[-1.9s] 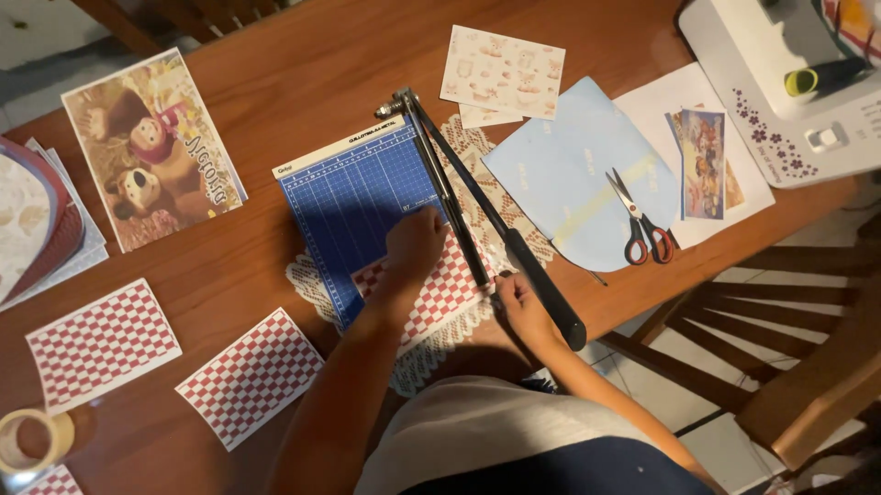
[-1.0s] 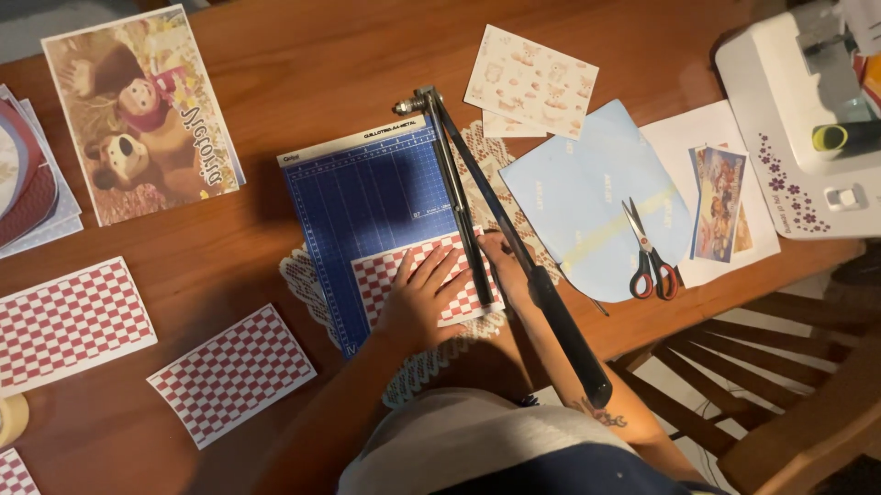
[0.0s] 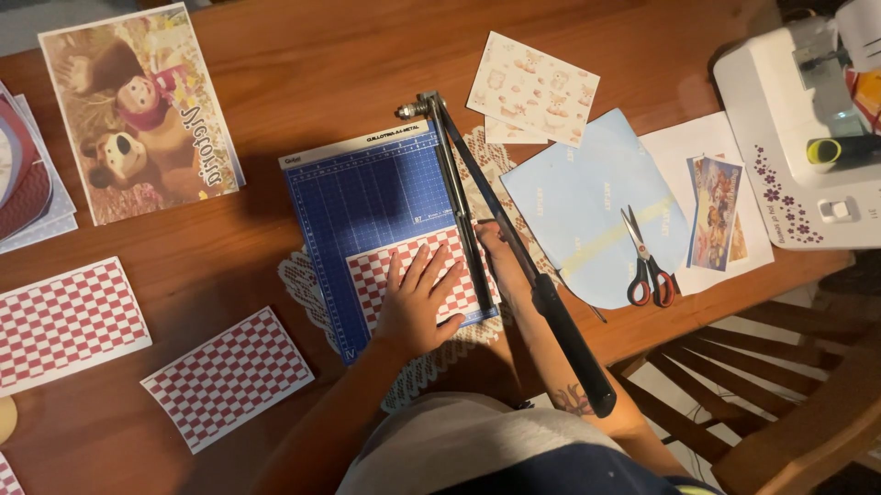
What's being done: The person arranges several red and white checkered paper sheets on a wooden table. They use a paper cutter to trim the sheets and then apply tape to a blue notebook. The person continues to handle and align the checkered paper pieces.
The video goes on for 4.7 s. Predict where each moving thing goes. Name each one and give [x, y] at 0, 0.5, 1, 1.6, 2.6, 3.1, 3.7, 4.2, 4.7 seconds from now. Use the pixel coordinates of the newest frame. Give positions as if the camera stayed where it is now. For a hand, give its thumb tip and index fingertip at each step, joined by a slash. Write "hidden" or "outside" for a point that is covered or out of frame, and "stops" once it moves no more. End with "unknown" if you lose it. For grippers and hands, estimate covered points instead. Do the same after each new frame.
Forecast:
left hand: [462, 316]/[462, 265] [463, 314]/[462, 264] [463, 314]/[463, 264] [463, 315]/[462, 265] [457, 299]/[448, 255] stops

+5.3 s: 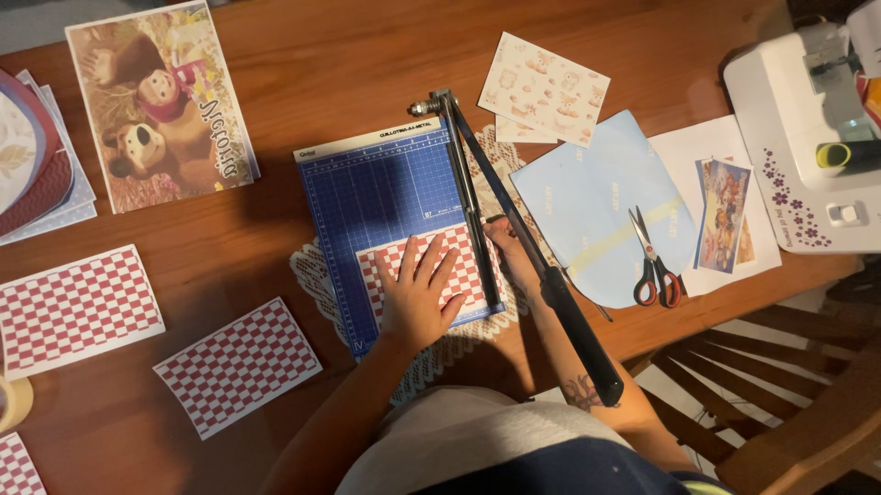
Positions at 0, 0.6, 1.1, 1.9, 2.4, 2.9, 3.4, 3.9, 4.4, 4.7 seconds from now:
right hand: [480, 222]/[485, 230] [497, 277]/[504, 279] [494, 270]/[499, 269] [499, 274]/[495, 271] [496, 273]/[495, 271] [496, 279]/[499, 275] [497, 292]/[506, 281] [478, 232]/[485, 225] [478, 213]/[483, 214] [476, 236]/[479, 235]

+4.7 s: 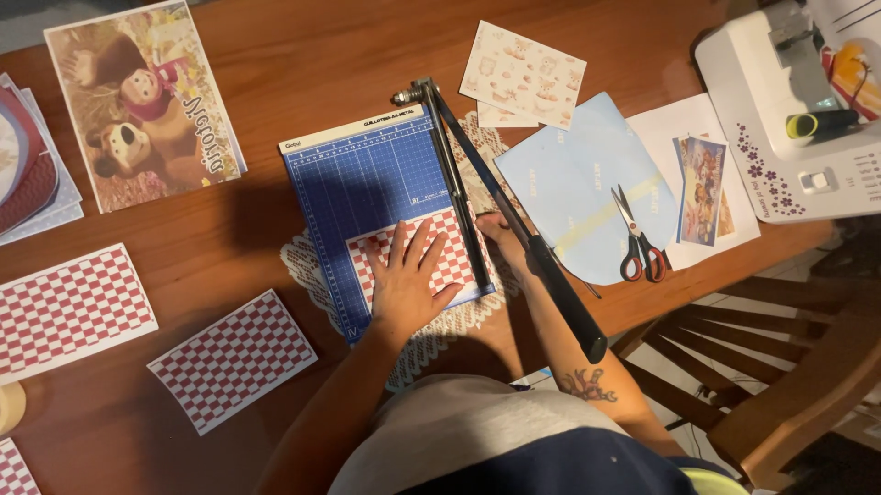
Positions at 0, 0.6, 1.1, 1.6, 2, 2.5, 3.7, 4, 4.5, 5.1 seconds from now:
red and white checkered sheet: [420, 265] [415, 266] [416, 264] [415, 266] [416, 266] [414, 264] [410, 232] stops
paper cutter's black blade arm: [519, 227] [521, 236] [499, 237] [509, 238] [509, 238] [509, 238] [509, 196] [512, 170] [521, 175] [521, 175]
left hand: [462, 283]/[444, 234] [461, 283]/[445, 235] [461, 284]/[446, 235] [464, 288]/[447, 236] [464, 285]/[447, 235] [459, 287]/[444, 237] [454, 274]/[446, 232] [455, 274]/[444, 235] [338, 372]/[300, 352] [79, 424]/outside
right hand: [464, 218]/[468, 217] [569, 277]/[542, 248] [528, 342]/[540, 286] [569, 317]/[551, 318] [541, 361]/[539, 337] [495, 284]/[496, 248] [530, 245]/[529, 228] [531, 218]/[548, 186] [468, 328]/[461, 319] [286, 410]/[284, 381]

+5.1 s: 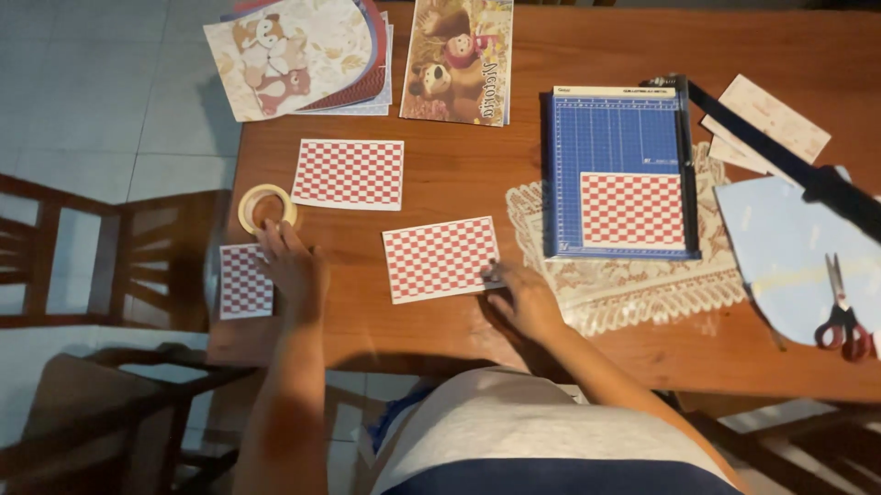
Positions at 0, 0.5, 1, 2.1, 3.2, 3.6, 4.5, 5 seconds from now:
checkered sheet with blue back: [442, 258] [446, 253] [476, 258] stops
masking tape roll: [267, 210] [263, 206] [293, 195] [408, 227] [400, 230] [400, 230] [396, 236] [406, 251]
left hand: [317, 251]/[283, 222] [282, 228]/[275, 219] [315, 224]/[306, 215] [404, 272]/[409, 272] [391, 269]/[398, 278] [393, 268]/[396, 278] [390, 277]/[394, 281] [403, 298]/[403, 291]
right hand: [487, 298]/[495, 274] [475, 276]/[507, 265] [477, 306]/[470, 305] [431, 275]/[440, 252] [434, 294]/[434, 282] [431, 293]/[431, 278] [418, 294]/[428, 279] [423, 300]/[443, 256]

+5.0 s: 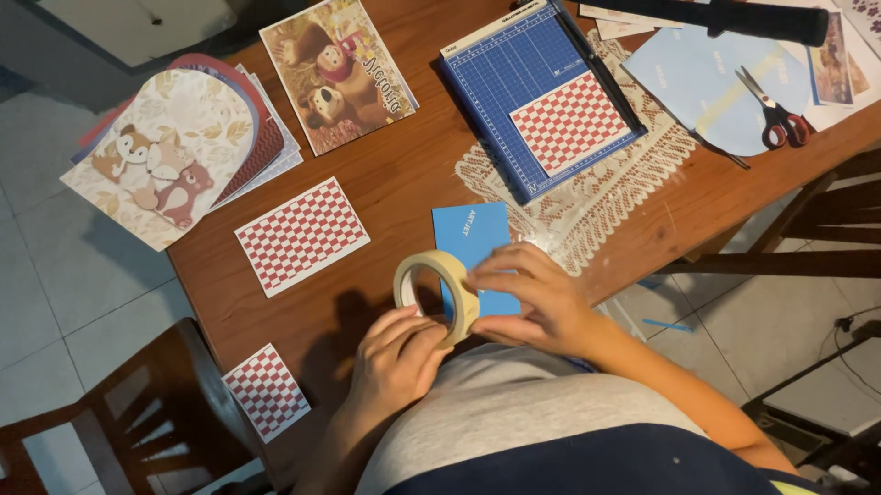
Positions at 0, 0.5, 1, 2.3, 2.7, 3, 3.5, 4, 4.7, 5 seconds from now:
checkered sheet with blue back: [475, 258] [475, 258] [475, 258] [475, 258] [475, 258] [475, 258] [453, 268] stops
masking tape roll: [435, 298] [440, 297] [424, 236] [361, 247] [371, 298] [365, 303] stops
strip of masking tape: hidden [473, 284] [481, 221] hidden [596, 182] [534, 211] [502, 245] [481, 265] [443, 204] [443, 211]
left hand: [448, 337]/[444, 330] [463, 300]/[448, 312] [451, 225]/[438, 237] [354, 223]/[354, 227] [401, 299]/[388, 294] [462, 314]/[459, 288] [454, 285]/[443, 267] [454, 267]/[447, 264] [415, 214]/[398, 224] [415, 221]/[409, 222]
right hand: [474, 331]/[469, 282] [488, 264]/[489, 267] [512, 205]/[512, 207] [678, 181]/[683, 174] [613, 189]/[625, 189] [574, 219]/[581, 218] [532, 254]/[538, 250] [516, 269]/[523, 265] [476, 197]/[480, 196] [472, 200]/[474, 201]

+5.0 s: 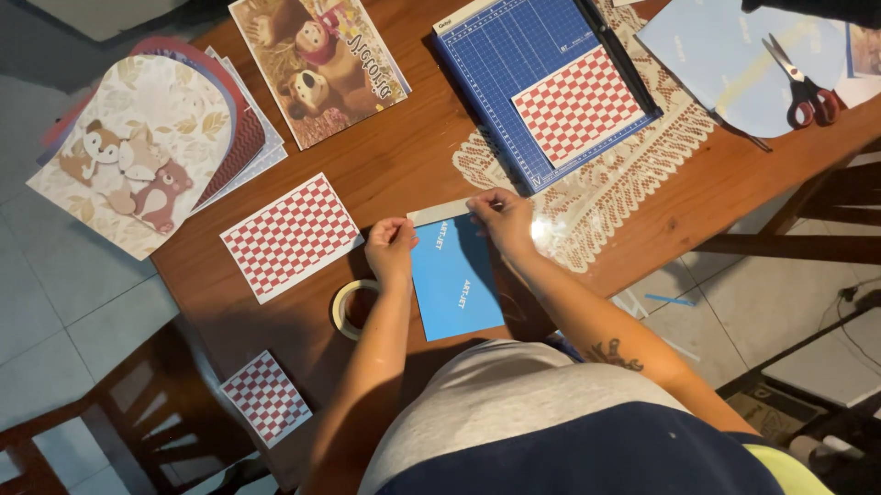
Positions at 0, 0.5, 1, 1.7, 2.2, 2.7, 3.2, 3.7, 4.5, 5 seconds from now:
checkered sheet with blue back: [457, 275] [457, 275] [457, 275] [457, 275] [457, 275] [457, 275] [457, 284] [457, 287] [445, 279] [439, 261]
strip of masking tape: [440, 212] [438, 220] [439, 219] [440, 221] [439, 221] [438, 223] [439, 224] [437, 226] [439, 225] [492, 224]
left hand: [410, 222]/[404, 222] [413, 227]/[402, 234] [413, 230]/[402, 238] [415, 236]/[405, 242] [415, 236]/[405, 242] [413, 236]/[403, 242] [438, 252]/[435, 232] [451, 294]/[437, 267] [436, 312]/[441, 304] [413, 271]/[409, 270]
right hand: [471, 201]/[474, 201] [463, 213]/[468, 215] [463, 212]/[470, 214] [460, 212]/[471, 213] [459, 214]/[469, 214] [459, 214]/[469, 214] [444, 254]/[438, 227] [491, 275]/[502, 257] [454, 242]/[475, 254] [538, 221]/[546, 207]

